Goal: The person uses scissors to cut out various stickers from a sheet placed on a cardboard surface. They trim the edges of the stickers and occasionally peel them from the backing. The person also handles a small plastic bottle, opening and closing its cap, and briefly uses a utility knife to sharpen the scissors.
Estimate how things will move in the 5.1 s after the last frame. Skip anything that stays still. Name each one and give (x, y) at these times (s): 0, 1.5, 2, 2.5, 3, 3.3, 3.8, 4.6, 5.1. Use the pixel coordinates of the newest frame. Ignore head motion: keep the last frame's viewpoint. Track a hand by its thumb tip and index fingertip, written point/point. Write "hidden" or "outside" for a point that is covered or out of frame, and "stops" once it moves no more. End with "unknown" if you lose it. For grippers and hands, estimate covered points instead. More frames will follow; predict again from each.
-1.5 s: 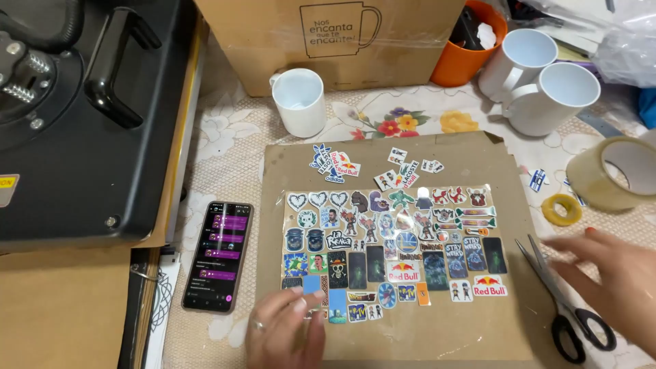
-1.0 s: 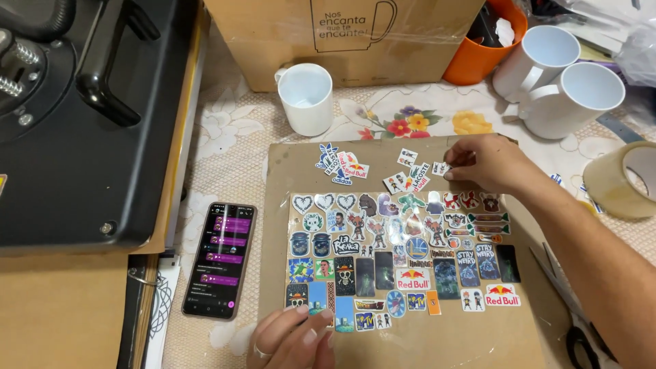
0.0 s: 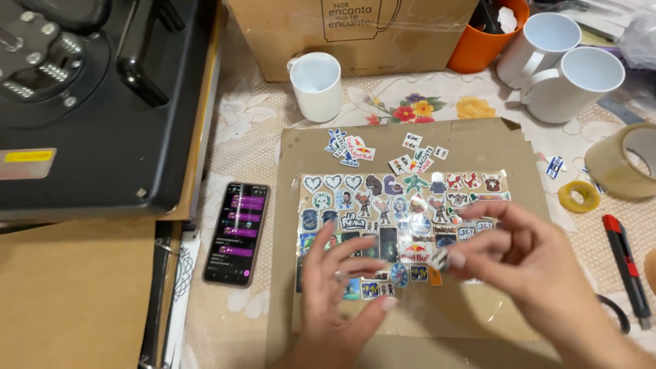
black-handled scissors: (613, 311) (615, 307) (567, 311) (507, 360) (498, 344) (496, 340) (494, 337) (574, 327) (580, 333)
small white sticker with two figures: (440, 259) outside outside outside outside outside outside outside outside
left hand: (389, 298)/(332, 227) (481, 328)/(383, 220) (501, 331)/(391, 210) (482, 309)/(361, 209) (489, 318)/(370, 214) (489, 314)/(374, 214) (486, 312)/(379, 212) (498, 337)/(391, 209) (496, 334)/(392, 223)
right hand: (456, 260)/(462, 219) (604, 328)/(624, 293) (491, 322)/(521, 323) outside/(458, 364) (437, 338)/(444, 335) (434, 334)/(445, 299) (438, 331)/(443, 292) (491, 337)/(520, 337) (492, 327)/(525, 342)

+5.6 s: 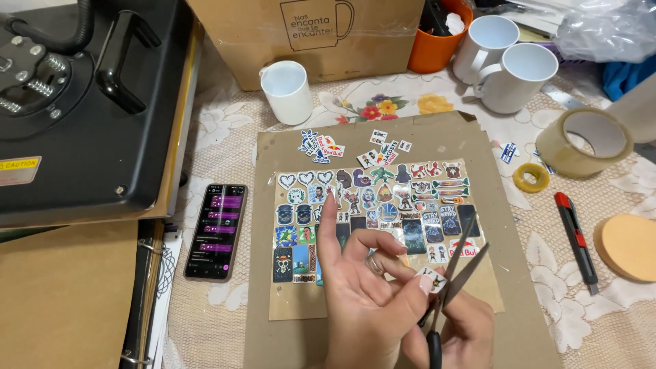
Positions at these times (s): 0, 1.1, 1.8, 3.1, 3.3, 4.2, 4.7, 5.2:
small white sticker with two figures: (433, 280) (430, 277) (425, 287) (433, 285) (434, 284) (428, 281) (358, 315) (326, 338)
left hand: (424, 278)/(334, 198) (422, 275)/(338, 197) (420, 284)/(337, 174) (426, 280)/(341, 199) (427, 280)/(343, 199) (425, 278)/(344, 193) (355, 314)/(313, 245) (322, 340)/(264, 285)
right hand: (400, 310)/(400, 269) (403, 303)/(393, 271) (405, 336)/(427, 348) (404, 321)/(419, 285) (401, 312)/(398, 280) (403, 327)/(420, 332) unknown

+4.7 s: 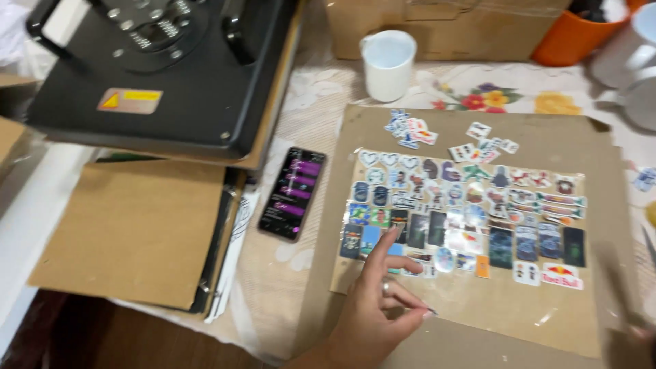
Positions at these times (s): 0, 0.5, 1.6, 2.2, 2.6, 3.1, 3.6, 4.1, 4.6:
small white sticker with two figures: (430, 312) (393, 323) (405, 343) (398, 335) (406, 367) (378, 354) (440, 349) (500, 274) (498, 276)
left hand: (427, 309)/(394, 227) (387, 325)/(337, 254) outside/(385, 351) outside/(392, 336) outside/(399, 359) (369, 350)/(336, 314) (386, 335)/(383, 289) (468, 266)/(527, 242) (470, 268)/(522, 241)

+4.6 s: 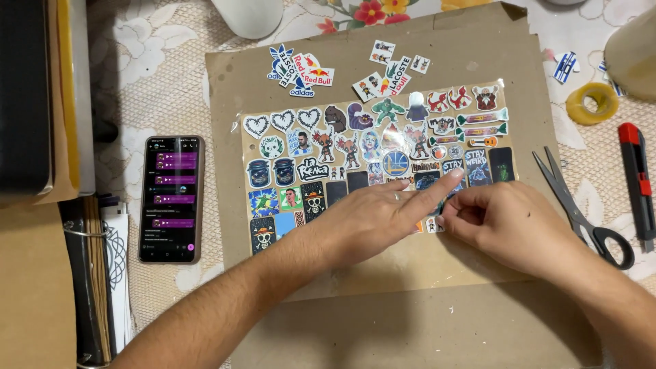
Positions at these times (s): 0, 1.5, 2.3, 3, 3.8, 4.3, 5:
black-handled scissors: (574, 213) (574, 213) (574, 213) (574, 213) (574, 213) (559, 206) (534, 300)
small white sticker with two dark figures: (420, 64) (420, 64) (420, 64) (411, 64) (522, 223) (572, 298) (601, 340)
left hand: (406, 226)/(453, 182) (282, 312)/(293, 303) (325, 291)/(259, 237) (311, 292)/(246, 239) (513, 232)/(444, 109) (556, 286)/(459, 127) (562, 305)/(472, 157)
right hand: (448, 216)/(469, 235) (452, 269)/(455, 249) (435, 72)/(417, 53) (425, 73)/(415, 60) (503, 218)/(528, 200) (564, 249)/(572, 214) (476, 350)/(501, 312)

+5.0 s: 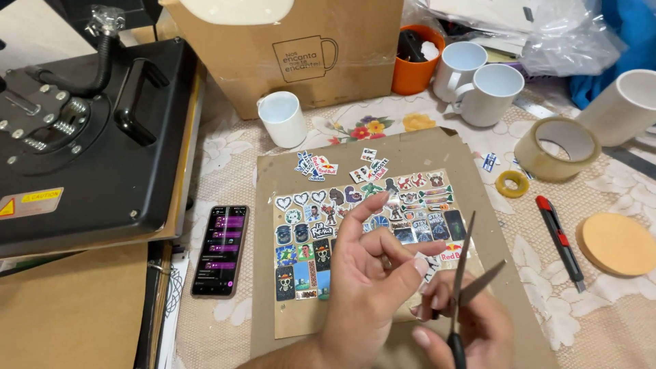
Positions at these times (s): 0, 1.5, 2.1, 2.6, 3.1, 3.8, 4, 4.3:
black-handled scissors: (456, 299) (440, 283) (439, 286) (438, 285) (438, 282) (445, 283) stops
small white sticker with two dark figures: (429, 264) (436, 265) (435, 264) (434, 258) (438, 252) (439, 264) stops
left hand: (423, 259)/(385, 198) (433, 261)/(392, 204) (432, 260)/(400, 203) (428, 254)/(395, 199) (428, 252)/(397, 201) (434, 259)/(398, 201) stops
right hand: (416, 329)/(436, 309) (399, 292)/(405, 266) (405, 301)/(409, 290) (408, 306)/(412, 297) (410, 305)/(413, 300) (416, 307)/(420, 294) (414, 305)/(418, 275) (415, 306)/(419, 271)

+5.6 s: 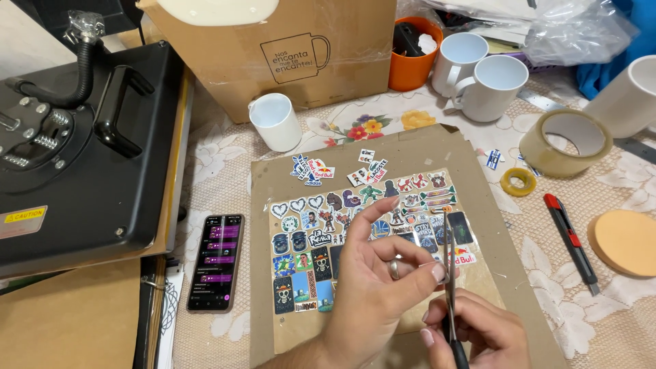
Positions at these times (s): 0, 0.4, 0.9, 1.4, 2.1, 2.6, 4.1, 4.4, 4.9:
black-handled scissors: (451, 297) (499, 291) (466, 297) (425, 255) (401, 232) (400, 227) (468, 196) (413, 228) (404, 233)
small white sticker with two dark figures: (442, 274) (458, 292) (451, 283) (407, 246) (379, 219) (373, 219) (403, 219) (376, 228) (378, 226)
left hand: (438, 268)/(397, 205) (457, 288)/(424, 215) (446, 276)/(403, 212) (398, 244)/(359, 192) (363, 216)/(332, 176) (358, 217)/(325, 173) (383, 236)/(354, 170) (365, 228)/(330, 175) (362, 226)/(331, 178)
right hand: (423, 328)/(429, 325) (449, 311)/(462, 304) (425, 310)/(438, 290) (396, 285)/(399, 268) (369, 260)/(371, 236) (375, 262)/(384, 257) (413, 230)/(437, 230) (382, 265)/(390, 244) (372, 270)/(365, 228)

